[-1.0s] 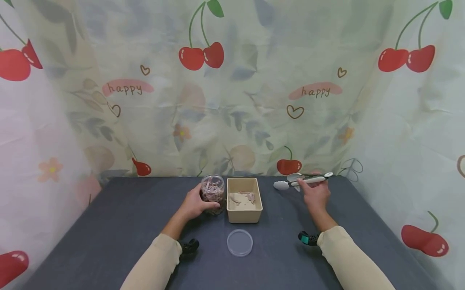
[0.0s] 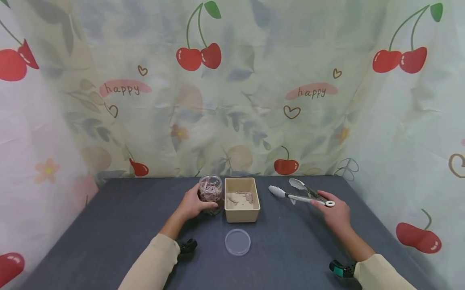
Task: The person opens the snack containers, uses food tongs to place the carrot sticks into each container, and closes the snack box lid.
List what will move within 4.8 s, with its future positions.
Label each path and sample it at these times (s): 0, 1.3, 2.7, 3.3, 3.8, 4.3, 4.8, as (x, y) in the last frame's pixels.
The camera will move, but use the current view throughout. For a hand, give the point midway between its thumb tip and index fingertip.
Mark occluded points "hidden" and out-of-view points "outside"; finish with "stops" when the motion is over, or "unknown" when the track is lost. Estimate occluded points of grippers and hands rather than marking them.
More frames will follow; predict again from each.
metal food tongs with white tips: (302, 195) (297, 203) stops
right hand: (312, 194) (304, 213) (273, 193) (241, 208) (227, 230) (230, 240) (234, 234)

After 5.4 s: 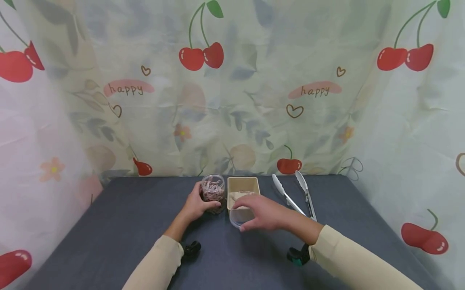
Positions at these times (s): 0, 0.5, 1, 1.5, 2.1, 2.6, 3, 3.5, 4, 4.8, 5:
round clear plastic lid: (242, 217) (242, 196) (227, 181) (217, 181) (213, 182) stops
right hand: (237, 216) (234, 197) (223, 182) (215, 181) (210, 184) stops

